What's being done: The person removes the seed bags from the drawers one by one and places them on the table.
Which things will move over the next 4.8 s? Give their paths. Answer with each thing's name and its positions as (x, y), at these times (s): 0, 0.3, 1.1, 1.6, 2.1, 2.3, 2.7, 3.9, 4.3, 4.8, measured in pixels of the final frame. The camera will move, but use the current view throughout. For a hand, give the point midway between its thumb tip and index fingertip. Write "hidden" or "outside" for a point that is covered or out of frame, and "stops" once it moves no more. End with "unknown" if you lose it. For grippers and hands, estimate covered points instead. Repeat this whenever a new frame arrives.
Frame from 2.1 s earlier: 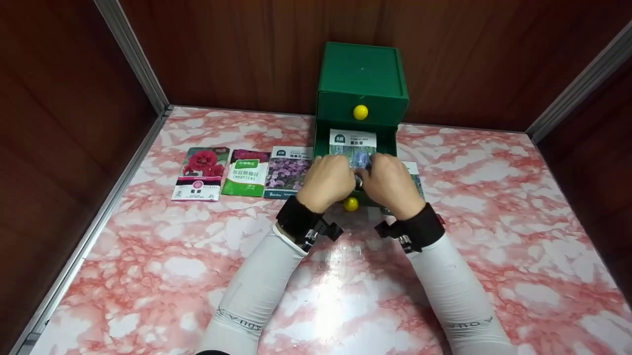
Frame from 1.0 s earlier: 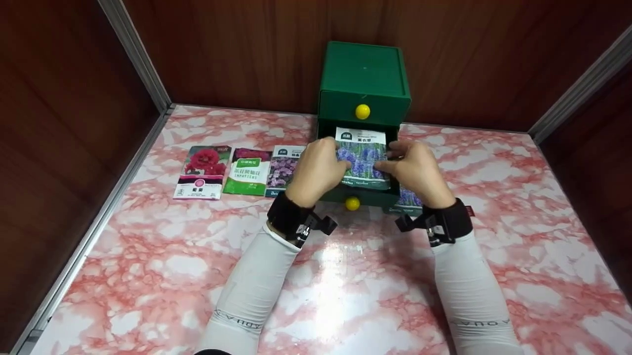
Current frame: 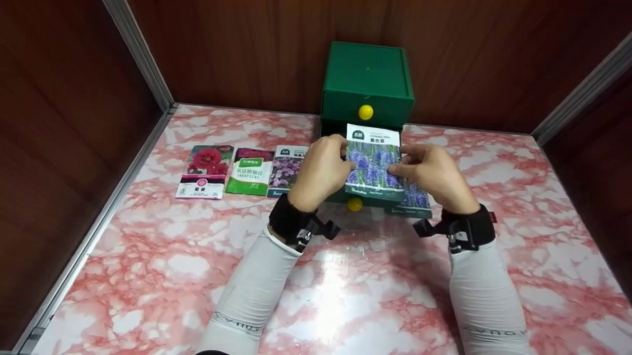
lavender seed packet: (374, 162) (384, 161) (442, 165) (464, 173) (461, 183) (456, 185) (451, 191) stops
left hand: (356, 151) (372, 154) (435, 177) (463, 191) (461, 204) (458, 207) (451, 208) (455, 201) (464, 188) (448, 172)
right hand: (397, 154) (410, 153) (461, 158) (480, 168) (477, 180) (474, 183) (470, 187) (471, 184) (470, 165) (453, 154)

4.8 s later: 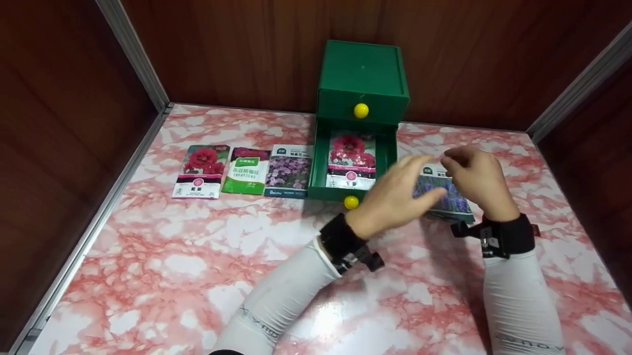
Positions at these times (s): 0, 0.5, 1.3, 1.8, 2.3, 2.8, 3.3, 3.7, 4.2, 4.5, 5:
left hand: (443, 170) (367, 139) (353, 167) (354, 170) (354, 174) (356, 171) (345, 163) stops
right hand: (448, 152) (414, 146) (371, 165) (371, 166) (369, 170) (371, 169) (377, 157) (385, 152) (387, 153) (388, 156) (390, 157)

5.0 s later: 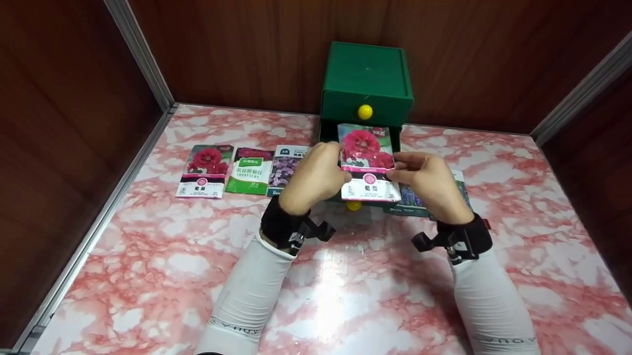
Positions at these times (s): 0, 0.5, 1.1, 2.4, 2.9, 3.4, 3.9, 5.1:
red flower seed packet: (367, 163) (394, 162) (442, 159) hidden (496, 191) (495, 195) stops
left hand: (351, 163) (374, 155) (424, 159) (479, 221) (480, 224) (480, 224) (482, 215) (352, 104)
right hand: (394, 159) (419, 162) (466, 162) unknown

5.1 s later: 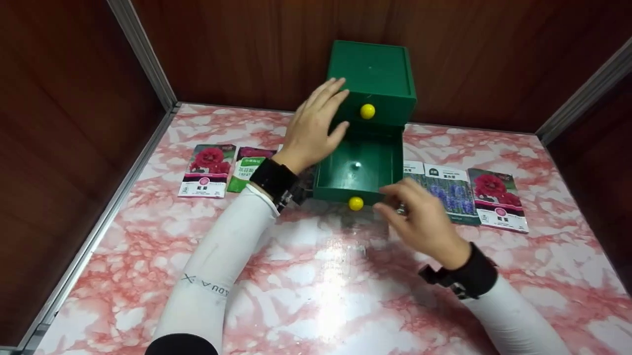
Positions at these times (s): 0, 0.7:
right hand: (384, 197) (354, 210)

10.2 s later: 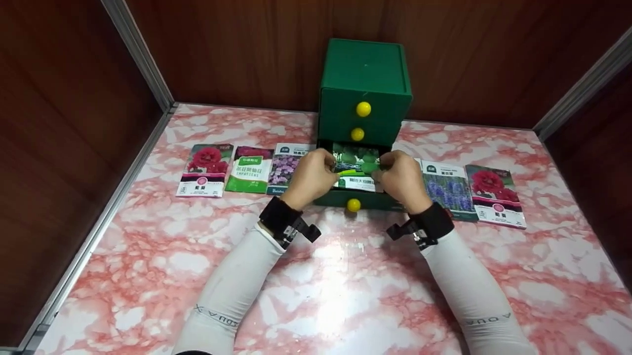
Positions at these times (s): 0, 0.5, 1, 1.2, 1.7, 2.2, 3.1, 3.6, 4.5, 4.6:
green vegetable seed packet: (354, 169) (352, 176) (331, 193) (314, 203) (292, 224) (285, 235) stops
left hand: (341, 166) (333, 175) (312, 193) (300, 200) (278, 223) (269, 232) (271, 231) (269, 229) (314, 180) (322, 175)
right hand: (383, 164) (381, 173) (361, 190) (344, 201) (322, 221) (315, 233) (314, 234) (313, 235) (373, 166) (373, 164)

